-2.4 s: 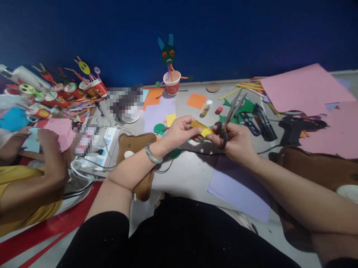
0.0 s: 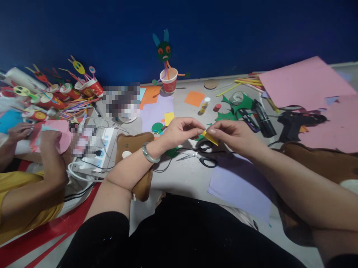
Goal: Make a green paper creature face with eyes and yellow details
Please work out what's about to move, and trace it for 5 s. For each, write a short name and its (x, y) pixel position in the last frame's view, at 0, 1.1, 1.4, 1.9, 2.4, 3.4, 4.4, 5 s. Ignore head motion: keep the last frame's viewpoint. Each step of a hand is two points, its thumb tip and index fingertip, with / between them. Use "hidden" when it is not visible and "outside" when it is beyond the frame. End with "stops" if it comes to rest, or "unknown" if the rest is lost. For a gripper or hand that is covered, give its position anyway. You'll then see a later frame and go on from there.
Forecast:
left hand: (210, 132)/(203, 130) (208, 125)/(200, 127) (211, 126)/(199, 126) (212, 129)/(200, 128) (213, 131)/(198, 131) (214, 129)/(204, 131) (214, 130)/(206, 130) (213, 127)/(205, 132)

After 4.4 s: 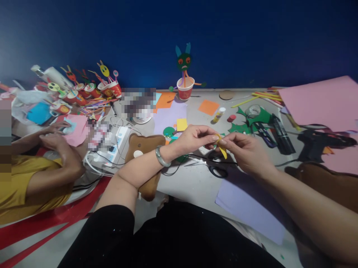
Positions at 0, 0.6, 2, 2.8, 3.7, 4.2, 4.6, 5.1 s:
yellow paper strip: (221, 146) (221, 143) (219, 138) (216, 138) (214, 135) (213, 136) (215, 139) (215, 142)
left hand: (230, 140)/(219, 139) (228, 136)/(218, 141) (227, 137)/(221, 141) (224, 131)/(216, 138) (227, 138)/(216, 138) (216, 123)/(205, 127) (225, 137)/(212, 137) (226, 137)/(211, 139)

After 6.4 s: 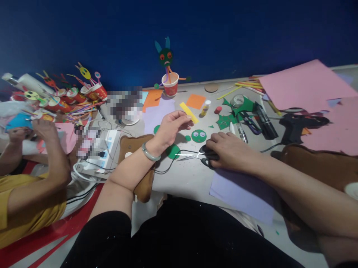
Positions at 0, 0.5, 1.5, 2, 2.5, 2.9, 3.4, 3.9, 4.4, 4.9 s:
black-handled scissors: (200, 156) (201, 155) (224, 134) (214, 136) (213, 137) (213, 136) (213, 133) stops
yellow paper strip: (189, 112) (185, 109) (178, 102) (181, 103) (182, 105) (187, 108) (192, 113) stops
left hand: (192, 115)/(186, 119) (190, 114)/(183, 117) (182, 101)/(175, 108) (182, 99)/(179, 109) (185, 100)/(181, 110) (191, 104)/(185, 114) (200, 108)/(189, 120) (201, 108)/(189, 121) (199, 107)/(188, 120) (202, 111)/(190, 122)
right hand: (212, 158)/(210, 150) (216, 156)/(212, 152) (241, 153)/(227, 150) (226, 150)/(214, 152) (225, 150)/(214, 152) (230, 148)/(216, 153) (239, 141)/(217, 154) (244, 135)/(222, 153) (234, 136)/(224, 155) (235, 134)/(223, 155)

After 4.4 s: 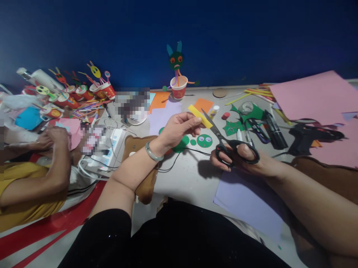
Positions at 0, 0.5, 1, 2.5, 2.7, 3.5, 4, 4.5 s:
black-handled scissors: (221, 138) (221, 138) (220, 138) (201, 166) stops
yellow paper strip: (200, 117) (202, 119) (204, 121) (197, 119) (207, 132) (212, 150) (214, 147) (213, 146)
left hand: (209, 112)/(196, 124) (211, 116)/(198, 127) (213, 120)/(198, 129) (204, 119)/(195, 123) (219, 134)/(203, 136) (224, 150)/(211, 151) (214, 142)/(213, 148) (214, 142)/(212, 147)
right hand: (244, 143)/(232, 162) (246, 142)/(230, 162) (242, 144)/(230, 163) (209, 169)/(215, 166) (208, 160)/(215, 157) (213, 144)/(217, 146) (216, 146)/(211, 145) (215, 148)/(210, 148)

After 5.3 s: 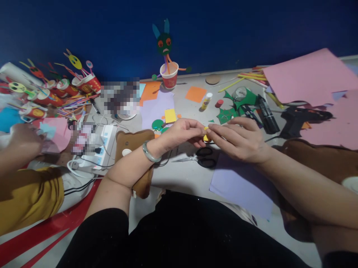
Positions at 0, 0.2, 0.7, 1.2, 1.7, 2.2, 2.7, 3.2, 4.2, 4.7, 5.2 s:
black-handled scissors: (197, 157) (197, 157) (197, 157) (197, 157) (197, 157) (197, 158) (201, 158) (199, 155) (220, 133) stops
yellow paper strip: (206, 135) (205, 133) (205, 133) (206, 137) (209, 133) (203, 117) (189, 101) (185, 99) (189, 102) stops
left hand: (214, 131)/(206, 134) (215, 133)/(205, 134) (209, 133)/(209, 119) (203, 139)/(217, 116) (220, 134)/(205, 135) (208, 115)/(199, 120) (194, 97)/(186, 110) (187, 92)/(183, 107) (191, 97)/(184, 110) stops
right hand: (205, 137)/(203, 139) (205, 137)/(203, 140) (207, 129)/(210, 127) (206, 134)/(213, 136) (208, 131)/(217, 135) (200, 155)/(206, 152) (211, 155)/(207, 153) (213, 152)/(210, 154) (235, 152)/(216, 153) (232, 151)/(217, 152) (231, 149)/(216, 152)

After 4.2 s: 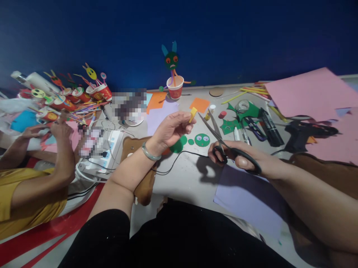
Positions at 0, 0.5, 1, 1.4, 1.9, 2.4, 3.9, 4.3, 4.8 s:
black-handled scissors: (223, 144) (222, 143) (221, 144) (221, 143) (223, 139) (223, 140) (228, 129) (237, 125) (241, 126)
yellow paper strip: (193, 113) (194, 113) (194, 113) (194, 113) (200, 118) (203, 120) (211, 145) (213, 138) (213, 137)
left hand: (195, 109)/(188, 120) (196, 110)/(188, 121) (196, 109)/(189, 120) (196, 111)/(188, 120) (204, 115)/(192, 124) (204, 119)/(195, 126) (210, 144)/(206, 146) (216, 131)/(207, 137) (222, 140)/(209, 140)
right hand: (237, 162)/(219, 162) (234, 161)/(220, 161) (233, 160)/(219, 161) (233, 159)/(218, 162) (241, 152)/(226, 162) (247, 146)/(233, 163) (208, 148)/(221, 148) (212, 141)/(219, 141) (211, 141)/(220, 143)

